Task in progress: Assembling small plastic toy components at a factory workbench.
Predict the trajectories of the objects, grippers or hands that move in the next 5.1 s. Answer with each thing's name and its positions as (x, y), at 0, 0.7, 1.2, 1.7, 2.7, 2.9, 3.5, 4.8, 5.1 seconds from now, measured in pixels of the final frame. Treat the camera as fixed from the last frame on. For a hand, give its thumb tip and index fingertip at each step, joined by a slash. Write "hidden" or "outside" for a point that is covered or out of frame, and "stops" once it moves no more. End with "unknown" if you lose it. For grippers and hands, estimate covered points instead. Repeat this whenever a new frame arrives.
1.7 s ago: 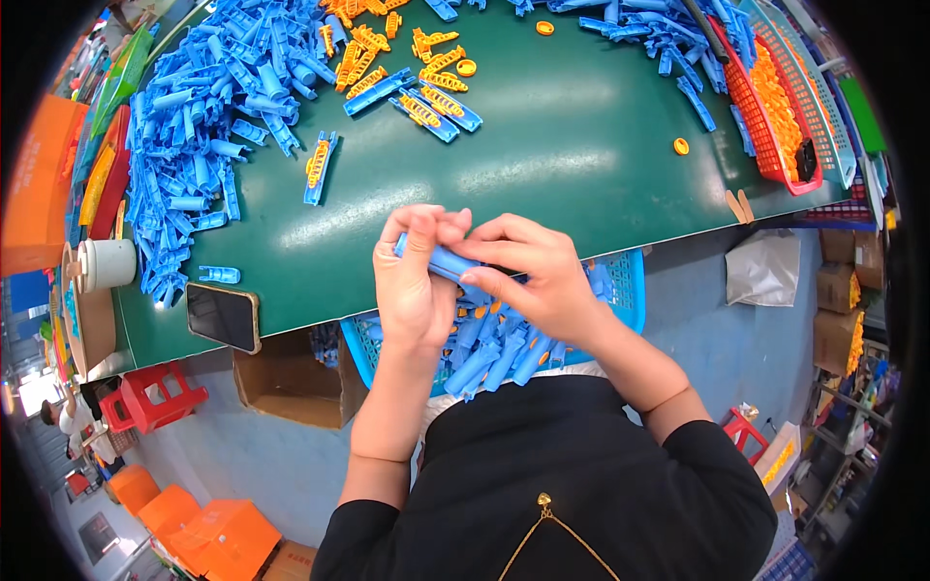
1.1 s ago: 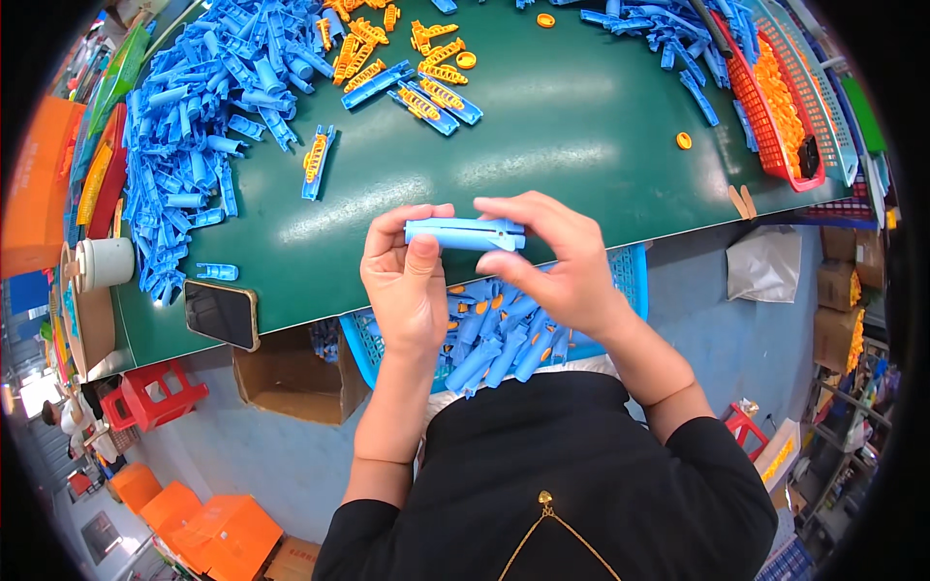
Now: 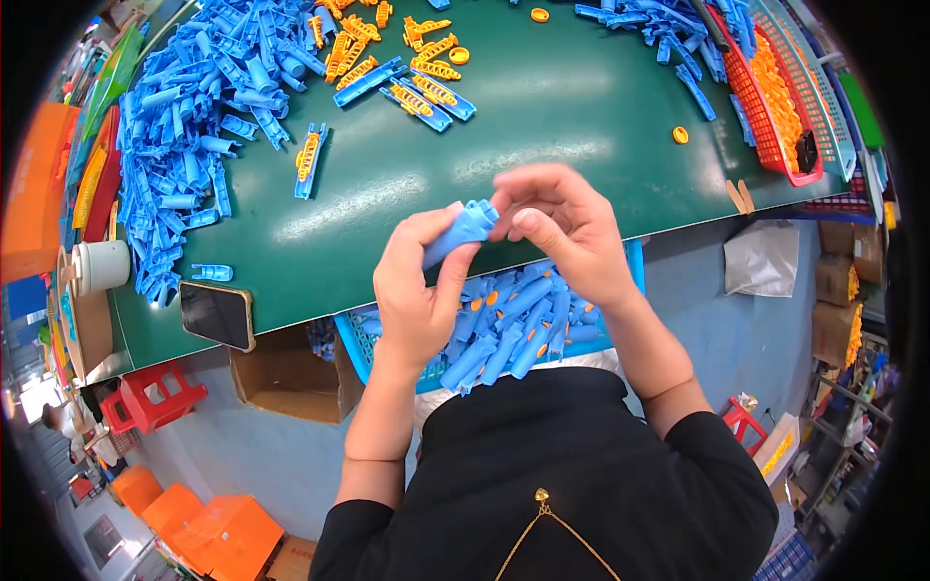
blue toy handle with orange button: (459, 235) (466, 264) (518, 294) stops
blue half shell with orange insert: (310, 160) (310, 160) (295, 167) (325, 225) (465, 222) (462, 230) (446, 244) (493, 245) (519, 296)
blue plastic cover shell: hidden hidden (602, 9) (568, 28) (471, 206) (465, 216) (446, 235) (490, 239) (519, 293)
left hand: (470, 243)/(459, 216) (451, 241)/(487, 275) (299, 189)/(284, 187) (287, 201)/(317, 181) (434, 210)/(433, 175) (445, 217)/(437, 183) (418, 253)/(394, 216) (460, 238)/(466, 248) (416, 152)/(423, 138)
right hand: (507, 225)/(502, 203) (495, 231)/(479, 211) (537, 172)/(533, 158) (569, 39)/(568, 30) (497, 238)/(479, 194) (495, 248)/(473, 209) (473, 259)/(475, 218) (534, 199)/(524, 193) (525, 209)/(529, 213)

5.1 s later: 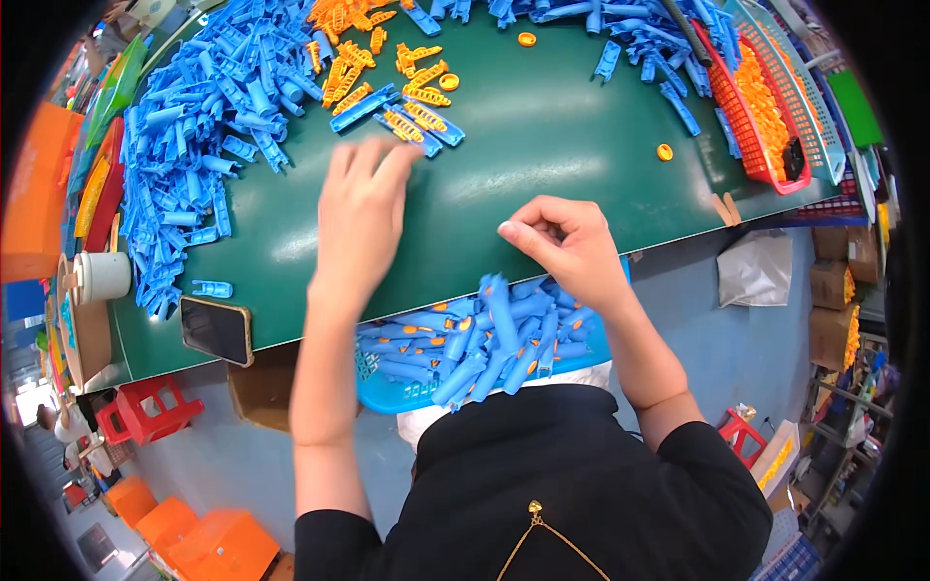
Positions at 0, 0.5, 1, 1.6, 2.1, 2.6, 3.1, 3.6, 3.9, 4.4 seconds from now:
blue half shell with orange insert: (408, 131) (391, 178) (413, 233) (441, 248) (438, 248) (439, 244) (444, 247) (466, 247) (421, 250) (415, 257)
blue plastic cover shell: (607, 60) (591, 80) (568, 160) (434, 232) (428, 243) (431, 239) (441, 241) (462, 243) (415, 246) (407, 253)
left hand: (405, 179)/(411, 166) (402, 183)/(395, 168) (389, 206)/(423, 180) (430, 238)/(420, 199) (415, 243)/(403, 209) (429, 262)/(391, 233) (443, 261)/(405, 237) (467, 256)/(462, 219) (427, 245)/(419, 224) (406, 247)/(410, 226)
right hand: (508, 231)/(513, 235) (601, 90)/(584, 73) (585, 169)/(579, 148) (467, 254)/(453, 218) (462, 269)/(467, 227) (485, 244)/(488, 211) (491, 252)/(490, 227) (488, 252)/(485, 236) (482, 271)/(483, 256) (489, 259)/(476, 229)

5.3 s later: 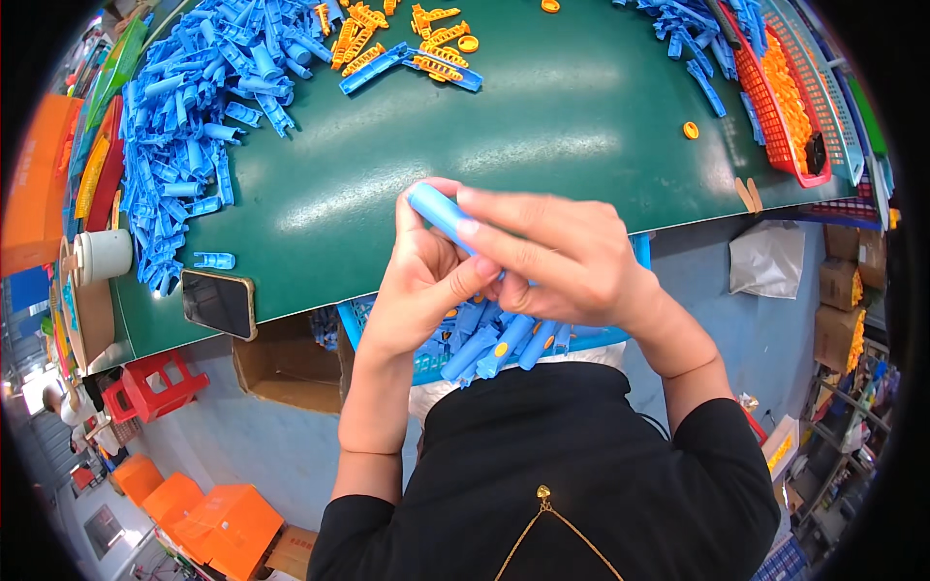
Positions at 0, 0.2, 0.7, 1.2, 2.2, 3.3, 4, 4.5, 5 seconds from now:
blue half shell with orange insert: (452, 228) (456, 236) (469, 253) (479, 248) (417, 243) (342, 231) (404, 234) (442, 213) (450, 224)
blue plastic cover shell: (449, 219) (452, 228) (464, 239) (464, 236) (539, 186) outside stops
blue plastic cover shell: hidden hidden hidden hidden hidden (569, 16) (562, 138) (468, 196) (452, 215)
left hand: (489, 253)/(444, 184) (494, 264)/(452, 192) (435, 235)/(481, 188) (476, 253)/(469, 203) (360, 226)/(413, 203) (302, 256)/(331, 218) (383, 217)/(400, 198) (413, 209)/(417, 184) (434, 223)/(428, 199)
right hand: (497, 260)/(477, 228) (505, 265)/(484, 245) (504, 283)/(470, 238) (489, 234)/(464, 206) (570, 156)/(563, 155) (589, 26)/(577, 8) (565, 158)/(565, 120) (490, 226)/(475, 175) (479, 244)/(455, 198)

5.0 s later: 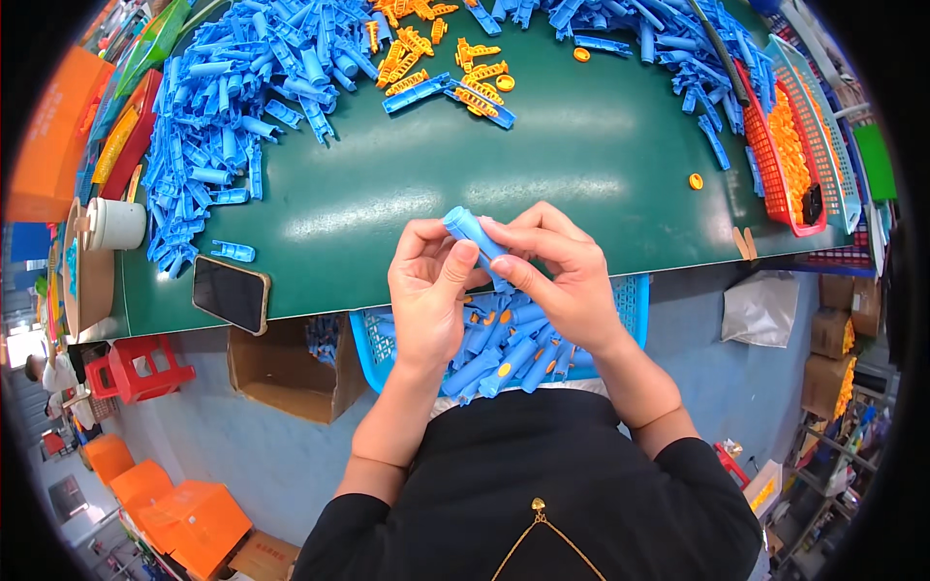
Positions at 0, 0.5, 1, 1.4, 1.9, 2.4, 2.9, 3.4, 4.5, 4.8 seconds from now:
blue half shell with orange insert: (474, 248) (479, 266) (494, 244) (497, 256) (501, 263) (550, 308) stops
blue plastic cover shell: (602, 45) (602, 45) (602, 45) (602, 45) (602, 45) (602, 45) (605, 46) (615, 133) (498, 218) (499, 222)
blue plastic cover shell: (477, 240) (480, 258) (495, 238) (498, 252) (499, 254) (550, 311) stops
blue half shell with orange insert: (482, 103) (482, 103) (482, 103) (482, 103) (482, 103) (482, 103) (494, 112) (460, 203) (486, 233) (489, 235)
left hand: (463, 244)/(458, 223) (456, 260)/(448, 227) (483, 266)/(473, 240) (504, 268)/(498, 232) (494, 265)/(513, 284) (393, 119)/(386, 93) (487, 125)/(495, 112) (446, 178)/(477, 154) (471, 220)/(469, 191) (467, 231)/(450, 200)
right hand: (500, 269)/(484, 224) (496, 286)/(508, 250) (525, 252)/(526, 233) (518, 264)/(520, 248) (521, 264)/(518, 255) (550, 231)/(553, 235) (597, 52)/(593, 37) (617, 150)/(614, 121) (501, 260)/(499, 214) (505, 259)/(513, 225)

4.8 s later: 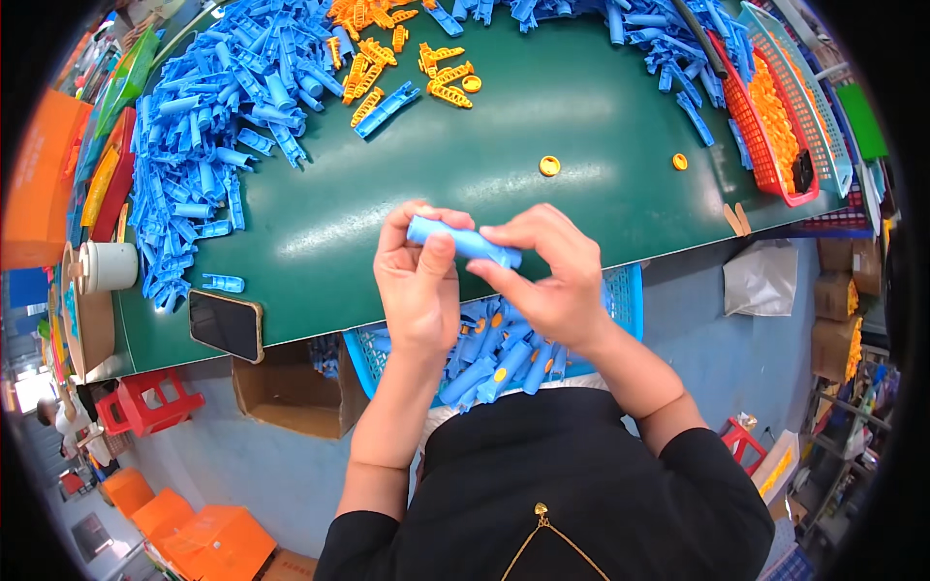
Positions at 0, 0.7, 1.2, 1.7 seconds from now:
blue plastic cover shell: (464, 241) (491, 238) (475, 260) (476, 260)
blue half shell with orange insert: (464, 248) (492, 243) (481, 263) (478, 265)
left hand: (443, 246)/(424, 215) (472, 250)/(470, 209) (484, 263)/(490, 263) (446, 235)/(495, 261)
right hand: (487, 268)/(491, 233) (496, 249)/(493, 234) (501, 257)/(509, 242) (491, 248)/(486, 234)

